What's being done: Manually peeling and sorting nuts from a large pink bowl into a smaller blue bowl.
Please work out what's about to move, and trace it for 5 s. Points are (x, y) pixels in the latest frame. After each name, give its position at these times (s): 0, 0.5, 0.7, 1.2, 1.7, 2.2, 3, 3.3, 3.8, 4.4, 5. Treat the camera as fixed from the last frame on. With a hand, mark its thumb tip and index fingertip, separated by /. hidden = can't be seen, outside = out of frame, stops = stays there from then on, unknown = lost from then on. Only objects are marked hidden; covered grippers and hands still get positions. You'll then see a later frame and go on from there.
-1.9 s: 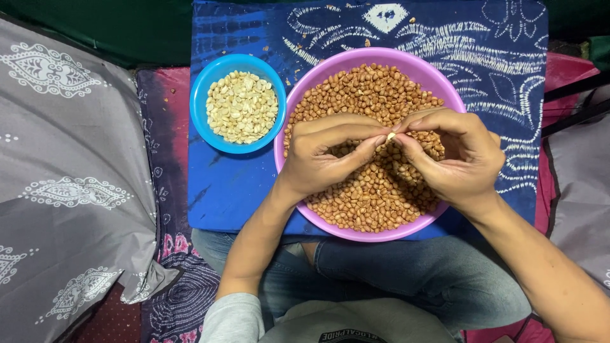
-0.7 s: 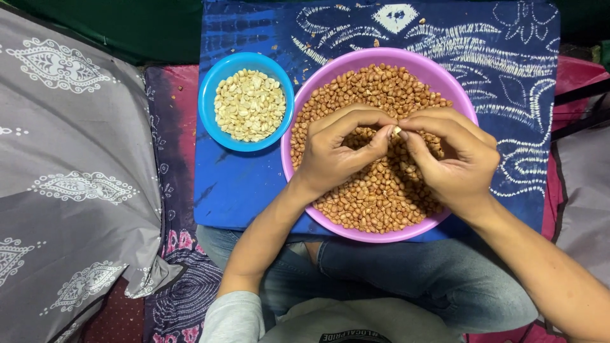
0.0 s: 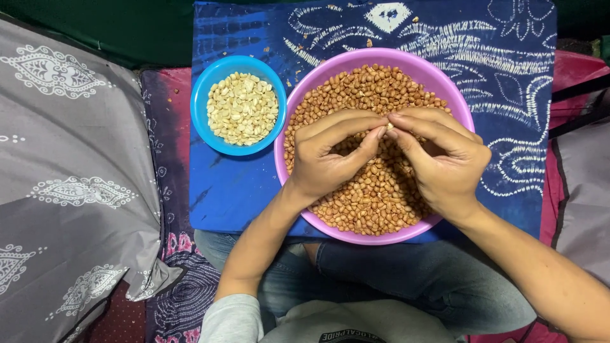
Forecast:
pale peanut kernel: (390, 126) (388, 126) (385, 128) (389, 125) (386, 137) (384, 141) (384, 134) (388, 134) hidden hidden hidden
left hand: (379, 129)/(383, 124) (379, 132)/(381, 130) (376, 131)/(378, 128) (382, 135)/(384, 124) (378, 144)/(381, 140) (375, 144)/(380, 141) (379, 146)/(379, 141) (369, 155)/(367, 154) (371, 157)/(379, 154) (359, 135)/(373, 122) (294, 146)/(377, 115)
right hand: (390, 130)/(394, 122) (393, 131)/(400, 129) (393, 131)/(401, 131) (390, 128)/(399, 124) (392, 134)/(395, 135) (393, 136)/(393, 140) (390, 132)/(394, 135) (385, 137)/(397, 133) (384, 138)/(381, 134) (377, 143)/(368, 140) (353, 161)/(341, 158)

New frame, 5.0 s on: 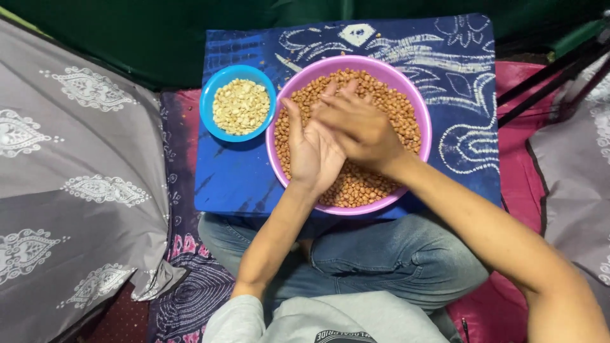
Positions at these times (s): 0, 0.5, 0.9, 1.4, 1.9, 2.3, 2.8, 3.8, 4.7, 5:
left hand: (278, 98)/(341, 78) (287, 112)/(331, 96) (324, 127)/(333, 106) (278, 107)/(279, 108) (206, 91)/(214, 75) (201, 91)/(203, 69) (237, 109)/(237, 87) (230, 99)/(230, 83) (244, 103)/(245, 91) (249, 106)/(243, 84)
right hand: (327, 121)/(316, 115) (354, 98)/(340, 86) (336, 104)/(329, 89) (280, 102)/(274, 103) (249, 78)/(239, 75) (253, 100)/(234, 92) (260, 89)/(242, 86) (257, 83)/(235, 68) (262, 103)/(237, 76) (256, 100)/(233, 72)

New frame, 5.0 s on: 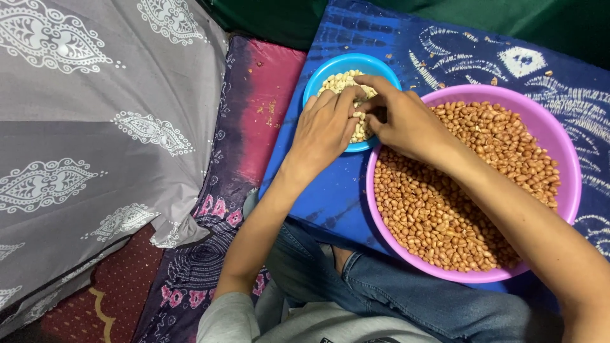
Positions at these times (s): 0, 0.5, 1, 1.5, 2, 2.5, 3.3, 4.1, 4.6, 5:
partly skinned peanut: hidden hidden hidden hidden hidden (571, 163) (539, 153) (535, 161) (538, 169) (544, 170)
left hand: (352, 119)/(360, 97) (352, 115)/(356, 93) (348, 115)/(348, 96) (350, 115)/(348, 93) (434, 149)/(426, 113) (553, 169)/(579, 145) (525, 159)/(538, 153) (526, 172)/(543, 158) (521, 170)/(539, 166) (524, 179)/(545, 168)
right hand: (371, 123)/(356, 80) (364, 116)/(352, 77) (359, 120)/(349, 78) (359, 117)/(358, 66) (454, 154)/(512, 95) (569, 175)/outside (537, 167)/(597, 133) (538, 173)/(557, 134) (535, 176)/(600, 138) (547, 173)/outside

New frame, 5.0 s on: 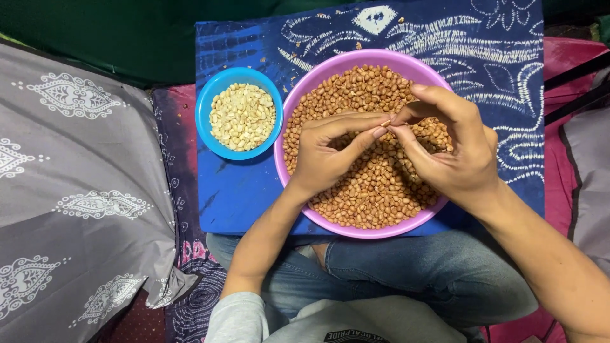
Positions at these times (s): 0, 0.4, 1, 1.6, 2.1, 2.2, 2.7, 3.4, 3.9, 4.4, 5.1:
partly skinned peanut: (386, 124) (386, 125) (383, 128) (381, 125) (379, 127) (379, 126) (380, 127) (376, 128) (376, 128) (376, 131) (375, 124)
left hand: (379, 138)/(384, 123) (371, 139)/(384, 127) (365, 139)/(379, 132) (364, 132)/(377, 128) (365, 137)/(375, 130) (366, 137)/(375, 131) (367, 135)/(377, 133) (365, 135)/(373, 133) (365, 136)/(375, 132) (367, 137)/(373, 136) (366, 133)/(369, 129)
right hand: (399, 123)/(423, 84) (401, 124)/(419, 87) (398, 126)/(414, 93) (394, 126)/(401, 93) (394, 124)/(408, 92) (397, 122)/(412, 93) (394, 127)/(399, 96) (386, 131)/(395, 100) (391, 129)/(405, 99) (389, 136)/(388, 100) (393, 124)/(418, 76)

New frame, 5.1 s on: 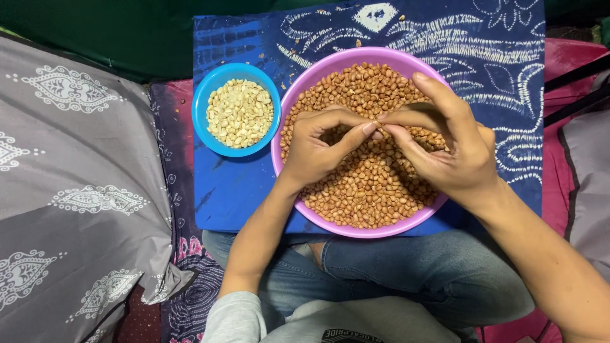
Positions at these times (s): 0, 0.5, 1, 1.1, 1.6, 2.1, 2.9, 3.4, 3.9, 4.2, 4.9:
left hand: (368, 133)/(371, 129) (372, 133)/(375, 127) (370, 120)/(376, 117) (368, 125)/(375, 123) (369, 127)/(376, 118) (369, 134)/(374, 126) (365, 130)/(373, 128) (368, 131)/(369, 129) (368, 135)/(366, 131) (371, 136)/(368, 128) (369, 130)/(366, 127)
right hand: (395, 124)/(423, 76) (391, 125)/(404, 108) (381, 128)/(400, 88) (386, 124)/(403, 87) (390, 117)/(414, 76) (387, 124)/(392, 118) (385, 125)/(400, 113) (386, 122)/(394, 114) (385, 125)/(394, 115) (388, 123)/(396, 110) (389, 122)/(402, 98)

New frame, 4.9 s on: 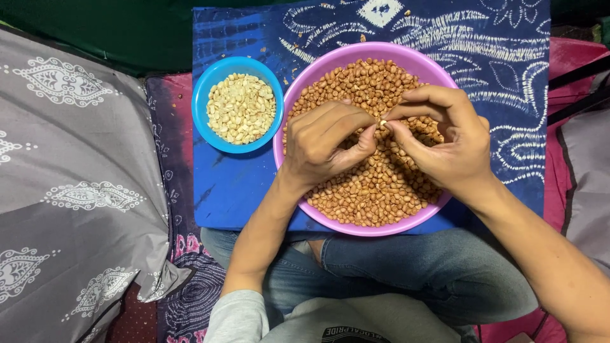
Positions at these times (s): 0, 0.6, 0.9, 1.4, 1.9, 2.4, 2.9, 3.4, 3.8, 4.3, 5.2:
right hand: (395, 118)/(410, 92) (392, 121)/(398, 103) (387, 121)/(397, 107) (395, 120)/(400, 112) (394, 118)/(405, 108) (399, 119)/(409, 110) (400, 118)/(410, 110) (390, 116)/(391, 115) (386, 120)/(389, 117) (391, 119)/(390, 121) (392, 118)/(410, 99)

